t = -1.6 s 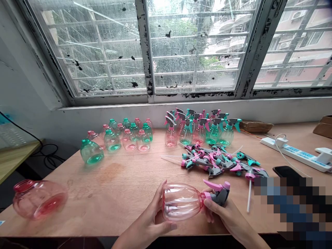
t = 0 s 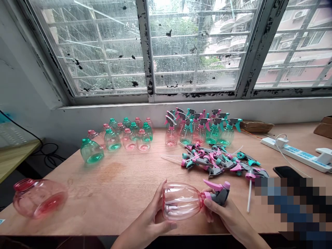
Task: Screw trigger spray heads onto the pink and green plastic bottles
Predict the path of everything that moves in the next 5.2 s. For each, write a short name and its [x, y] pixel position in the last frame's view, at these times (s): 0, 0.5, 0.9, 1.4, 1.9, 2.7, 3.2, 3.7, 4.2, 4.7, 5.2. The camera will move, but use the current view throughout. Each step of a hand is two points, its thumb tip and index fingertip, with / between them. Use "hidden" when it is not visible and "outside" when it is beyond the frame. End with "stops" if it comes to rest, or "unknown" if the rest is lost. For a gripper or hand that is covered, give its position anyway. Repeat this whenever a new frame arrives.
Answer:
left hand: [177, 224]/[166, 180] [176, 224]/[166, 180] [176, 223]/[166, 180] [176, 225]/[165, 180] [176, 225]/[165, 180] [176, 234]/[164, 179] [174, 227]/[166, 180] [174, 229]/[163, 180] [173, 225]/[164, 178] [174, 223]/[164, 179] [175, 226]/[163, 181]

